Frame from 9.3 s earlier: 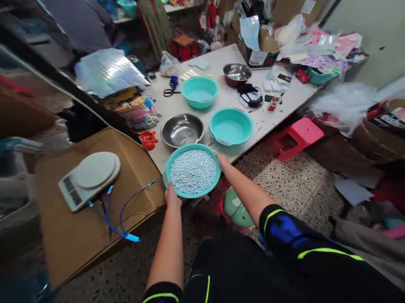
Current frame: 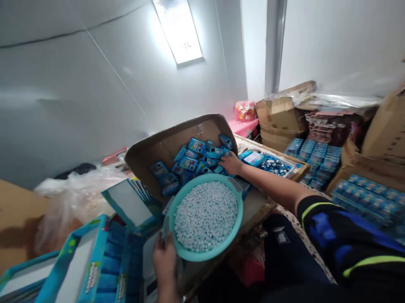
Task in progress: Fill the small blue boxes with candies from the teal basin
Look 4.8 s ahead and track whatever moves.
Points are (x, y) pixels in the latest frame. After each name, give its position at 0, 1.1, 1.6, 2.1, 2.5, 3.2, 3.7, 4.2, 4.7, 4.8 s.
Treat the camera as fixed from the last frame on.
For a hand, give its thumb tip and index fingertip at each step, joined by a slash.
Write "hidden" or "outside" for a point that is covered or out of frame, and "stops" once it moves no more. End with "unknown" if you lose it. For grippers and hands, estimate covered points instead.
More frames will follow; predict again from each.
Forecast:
small blue candy box: hidden (189, 194) (183, 201) (182, 193) (189, 193) (187, 194) (189, 196) (195, 197) stops
handful of pale blue candies: hidden hidden hidden hidden hidden (203, 192) (189, 174) (192, 176) (195, 177) (196, 176)
right hand: (225, 168)/(219, 164) (206, 228)/(202, 197) (207, 238)/(200, 204) (206, 239)/(195, 211) (208, 230)/(201, 219) (196, 201)/(196, 197) (179, 178)/(184, 175) (185, 173)/(190, 171) (188, 175)/(192, 173) (188, 174)/(193, 173)

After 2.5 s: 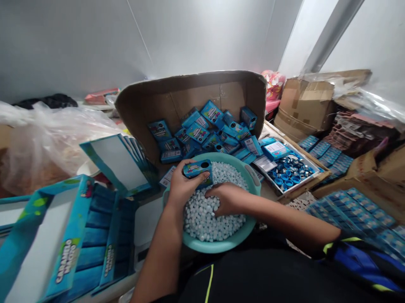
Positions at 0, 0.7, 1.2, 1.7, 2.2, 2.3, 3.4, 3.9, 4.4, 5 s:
small blue candy box: (199, 173) (196, 173) (198, 176) (205, 178) (206, 179) (207, 178) (206, 178) (215, 187) (209, 184) (196, 182)
handful of pale blue candies: hidden (220, 178) (207, 151) (212, 155) (215, 158) (216, 156) (213, 163) (211, 171) (209, 180) (205, 170)
left hand: (210, 173)/(195, 164) (206, 176)/(193, 165) (210, 180)/(200, 170) (214, 183)/(207, 171) (215, 183)/(207, 172) (215, 183)/(207, 172) (215, 183)/(207, 171) (223, 192)/(214, 177) (219, 192)/(207, 178) (207, 185)/(195, 178)
right hand: (213, 215)/(205, 201) (211, 188)/(211, 182) (194, 154)/(199, 150) (203, 148)/(209, 147) (206, 152)/(211, 150) (207, 151)/(212, 150) (206, 156)/(210, 157) unknown

